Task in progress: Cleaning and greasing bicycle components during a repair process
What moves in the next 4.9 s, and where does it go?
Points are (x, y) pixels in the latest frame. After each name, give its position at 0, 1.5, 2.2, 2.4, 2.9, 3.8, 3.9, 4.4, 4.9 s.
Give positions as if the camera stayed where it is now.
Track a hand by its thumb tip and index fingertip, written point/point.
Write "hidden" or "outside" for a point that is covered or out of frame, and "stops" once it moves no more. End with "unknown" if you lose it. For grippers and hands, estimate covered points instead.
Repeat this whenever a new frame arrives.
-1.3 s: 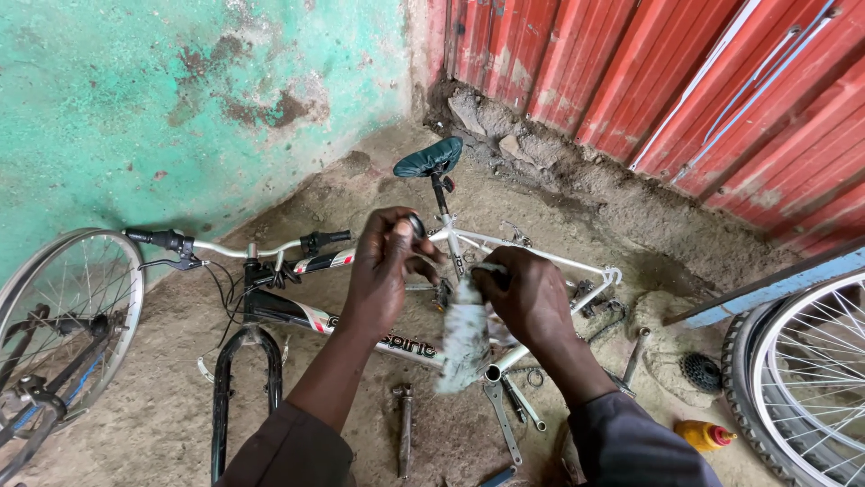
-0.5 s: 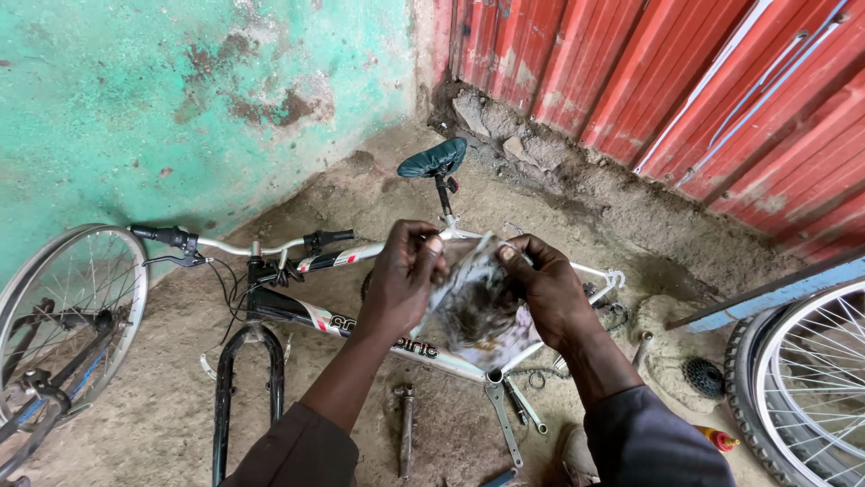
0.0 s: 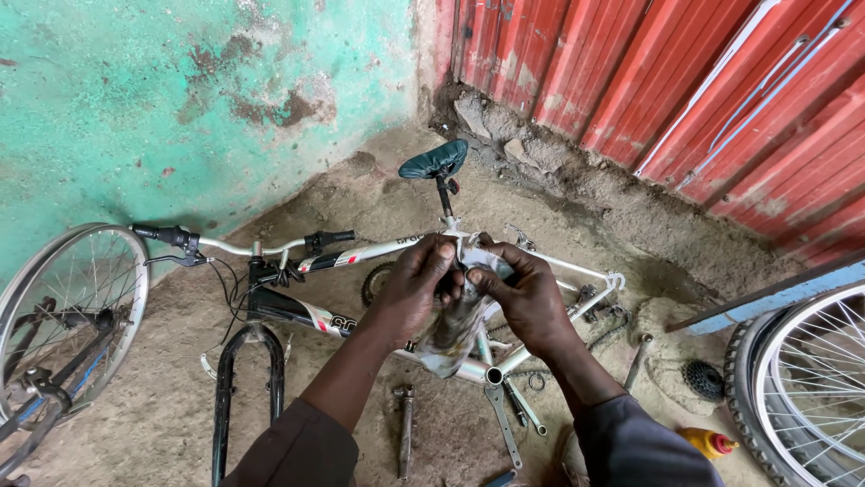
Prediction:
grease-stained white rag: (459, 314) (472, 311) (464, 314) (468, 333) (440, 364) (468, 338) (470, 336) (469, 335) (457, 349)
black bottom bracket cup: hidden (448, 249) (460, 262) (462, 261) (467, 257) (464, 264) (464, 264) (457, 255) (439, 243)
left hand: (438, 246)/(455, 259) (429, 232)/(471, 234) (445, 251)/(466, 257) (448, 250)/(462, 263) (468, 262)/(484, 248) (458, 260)/(464, 261) (454, 260)/(461, 265) (439, 238)/(470, 245) (419, 229)/(457, 236)
right hand: (470, 279)/(471, 261) (482, 270)/(498, 244) (463, 282)/(459, 265) (465, 277)/(457, 262) (476, 276)/(463, 264) (465, 278)/(458, 274) (465, 279)/(458, 274) (474, 269)/(471, 259) (456, 291)/(457, 259)

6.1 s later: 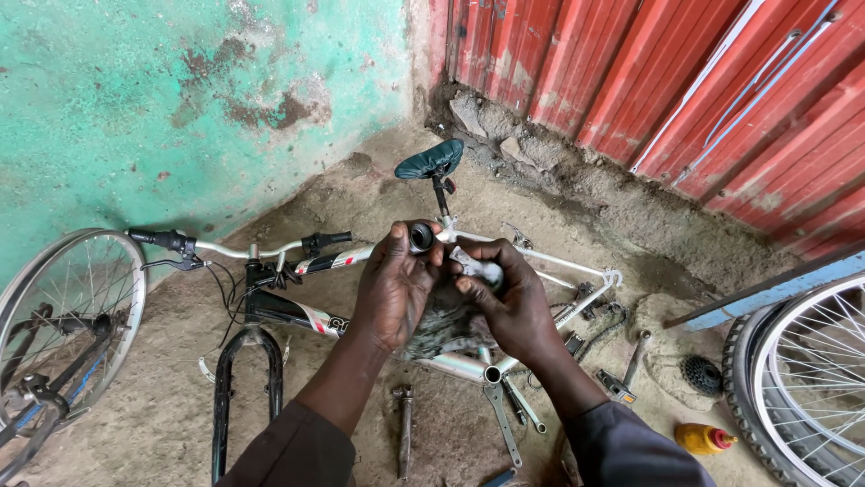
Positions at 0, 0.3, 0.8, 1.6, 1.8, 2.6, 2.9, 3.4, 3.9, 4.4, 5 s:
grease-stained white rag: (451, 311) (460, 322) (452, 346) (479, 354) (487, 355) (447, 365) (447, 380) (483, 389) (492, 355) (495, 379) (449, 395)
black bottom bracket cup: (420, 237) (415, 233) (425, 238) (433, 245) (452, 253) (452, 256) (450, 253) (460, 260) (449, 267) (440, 288) hidden
left hand: (398, 230)/(431, 229) (394, 223)/(429, 225) (407, 227)/(438, 230) (414, 232)/(450, 228) (436, 239)/(467, 241) (442, 246)/(456, 241) (449, 255)/(463, 243) (462, 266)/(475, 242) (434, 261)/(456, 247) (434, 268)/(448, 291) (440, 271)/(438, 262)
right hand: (454, 283)/(461, 263) (469, 270)/(470, 267) (476, 264)/(478, 261) (469, 272)/(473, 262) (462, 274)/(460, 262) (453, 285)/(443, 265) (459, 283)/(447, 264) (478, 273)/(462, 266) (453, 292)/(454, 280) (441, 318)/(438, 309) (447, 312)/(438, 291)

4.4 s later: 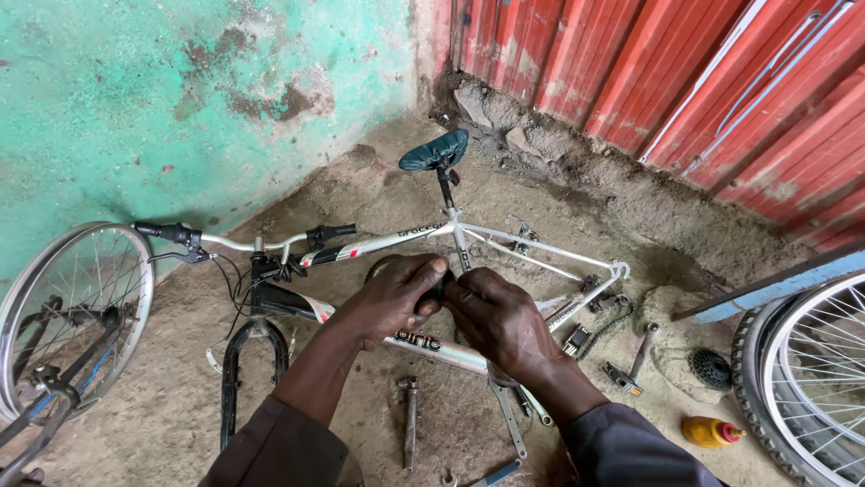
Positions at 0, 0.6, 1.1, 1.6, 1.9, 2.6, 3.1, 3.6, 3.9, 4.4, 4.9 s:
grease-stained white rag: (499, 373) (452, 389) (468, 388) (492, 364) (476, 327) (480, 310) (445, 269) (447, 263) (505, 314) (451, 297) (470, 312)
black bottom bracket cup: (445, 281) hidden hidden (432, 233) (436, 240) (437, 237) (374, 212) (344, 210) (406, 226) (453, 261) hidden
left hand: (438, 262)/(452, 285) (444, 265)/(443, 256) (467, 269)/(478, 256) (413, 222)/(445, 217) (412, 223)/(457, 220) (415, 225)/(450, 223) (347, 206)/(386, 197) (318, 205)/(351, 196) (381, 214)/(420, 214) (444, 245)/(459, 233) (443, 242)/(456, 244)
right hand: (444, 311)/(442, 303) (451, 306)/(443, 284) (483, 285)/(470, 274) (502, 260)/(494, 253) (485, 271)/(492, 263) (473, 273)/(488, 245) (491, 271)/(495, 258) (484, 275)/(498, 280) (527, 253)/(519, 257) (468, 276)/(459, 265) (470, 266)/(451, 256)

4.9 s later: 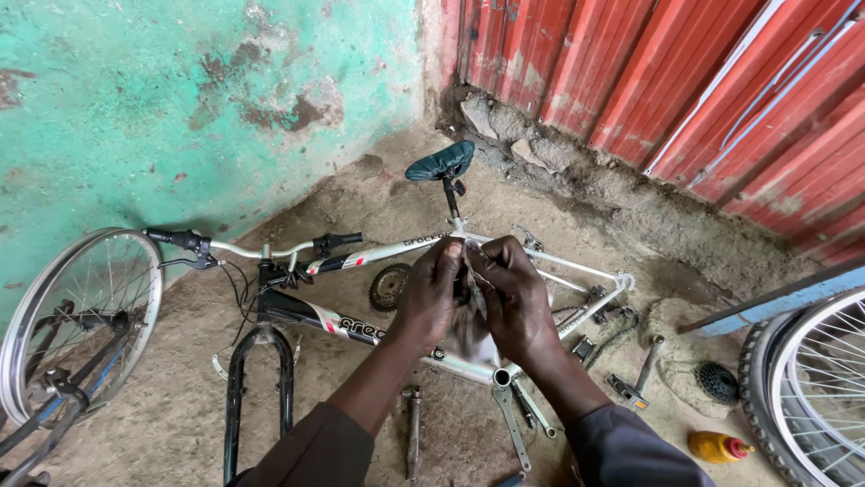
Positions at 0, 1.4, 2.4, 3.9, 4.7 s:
grease-stained white rag: (473, 318) (506, 357) (486, 323) (469, 334) (502, 354)
left hand: (446, 249)/(459, 251) (441, 248)/(476, 243) (440, 243)/(472, 235) (435, 242)/(459, 234) (470, 267)/(472, 249)
right hand: (474, 272)/(455, 263) (508, 248)/(501, 256) (495, 257)/(502, 236) (469, 271)/(466, 258) (480, 268)/(487, 263)

